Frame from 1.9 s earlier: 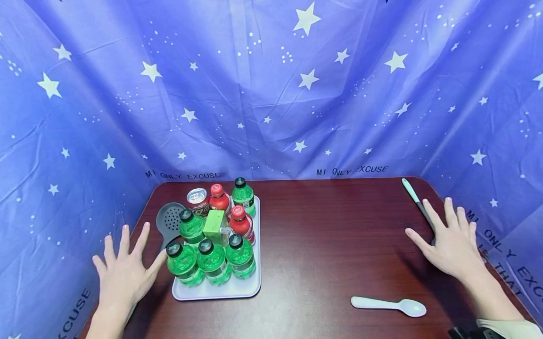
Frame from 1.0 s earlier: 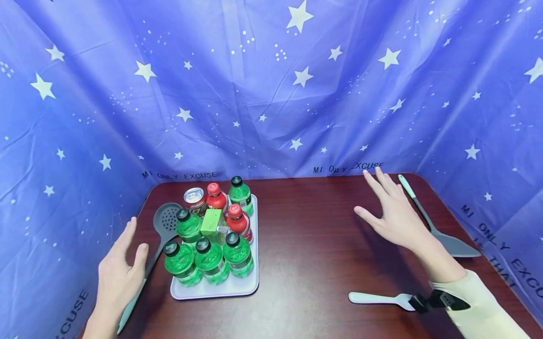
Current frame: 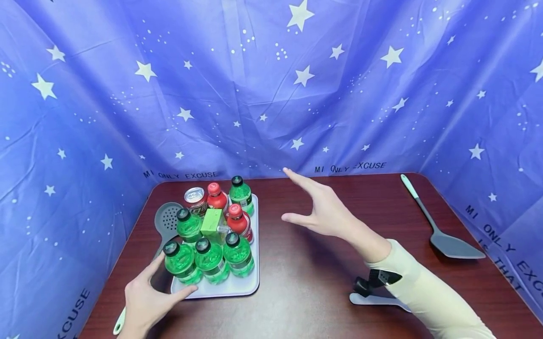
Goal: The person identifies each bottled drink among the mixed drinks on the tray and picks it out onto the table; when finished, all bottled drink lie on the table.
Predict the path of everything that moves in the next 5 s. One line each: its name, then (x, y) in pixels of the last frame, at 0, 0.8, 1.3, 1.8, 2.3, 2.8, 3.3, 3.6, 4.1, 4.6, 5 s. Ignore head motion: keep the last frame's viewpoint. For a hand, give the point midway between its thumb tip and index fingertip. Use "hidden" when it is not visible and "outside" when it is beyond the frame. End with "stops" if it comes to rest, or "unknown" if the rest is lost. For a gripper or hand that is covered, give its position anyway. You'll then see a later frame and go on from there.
green soda bottle with black cap: (238, 255) (238, 255) (238, 255) (239, 255) (264, 226) (311, 188) (321, 179) (323, 177) (323, 179) stops
left hand: (184, 268) (198, 281) (196, 286) (192, 290) (192, 284) stops
right hand: (287, 194) (244, 228) (234, 242) (234, 254) (260, 227) (310, 184) (322, 173) stops

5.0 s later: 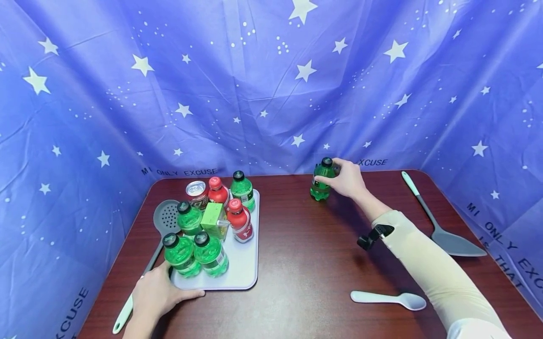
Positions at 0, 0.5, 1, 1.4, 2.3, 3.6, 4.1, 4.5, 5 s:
green soda bottle with black cap: (243, 191) (243, 191) (243, 191) (243, 191) (243, 191) (254, 183) (288, 178) (312, 177) (343, 174)
right hand: (326, 171) (322, 155) (301, 142) (270, 150) (244, 180) (254, 181) (289, 176) (316, 175) (348, 171)

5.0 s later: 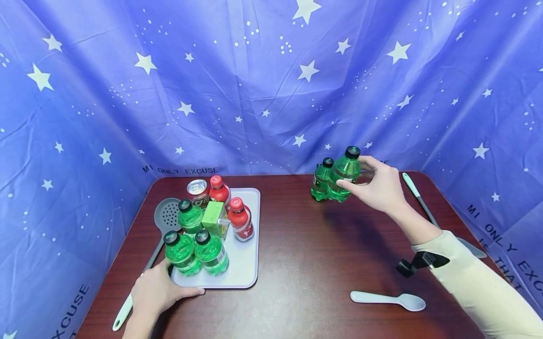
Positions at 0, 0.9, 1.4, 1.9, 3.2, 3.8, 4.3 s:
green soda bottle with black cap: (344, 174) (362, 171) (359, 174) (355, 177) stops
right hand: (350, 172) (370, 167) (367, 169) (363, 172) (361, 176) (362, 169) (362, 147)

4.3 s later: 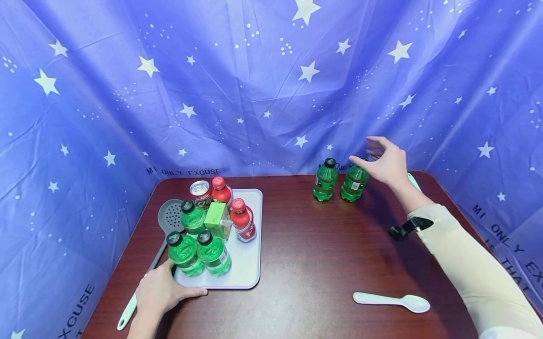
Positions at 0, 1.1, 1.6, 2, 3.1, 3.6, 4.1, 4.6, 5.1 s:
red drink bottle with red cap: (242, 219) (242, 219) (242, 219) (242, 219) (242, 219) (249, 216) (294, 191) (344, 182) (381, 177)
right hand: (364, 147) (294, 161) (274, 167) (255, 180) (240, 214) (246, 215) (294, 189) (348, 178) (385, 173)

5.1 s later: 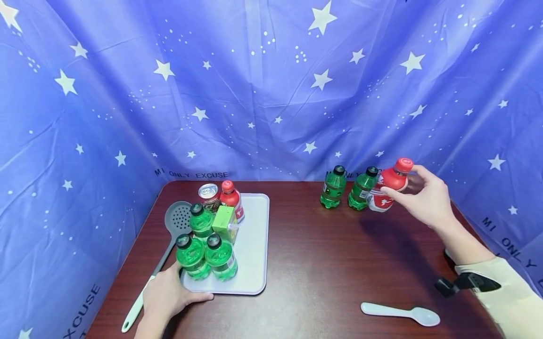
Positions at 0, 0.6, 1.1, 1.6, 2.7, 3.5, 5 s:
red drink bottle with red cap: (391, 186) (407, 184) (405, 186) (404, 189) (396, 189) stops
right hand: (396, 181) (412, 179) (412, 180) (411, 184) (403, 184) (397, 157) (255, 209)

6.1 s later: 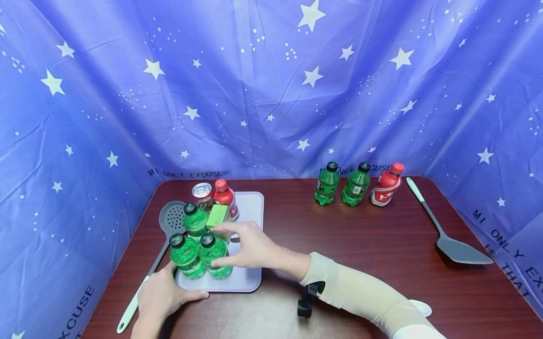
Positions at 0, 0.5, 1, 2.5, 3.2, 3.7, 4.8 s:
green soda bottle with black cap: (215, 256) (215, 256) (217, 256) (308, 203) (343, 200) (369, 203) (416, 196)
right hand: (213, 250) (212, 253) (215, 255) (311, 199) (351, 196) (378, 198) (428, 189)

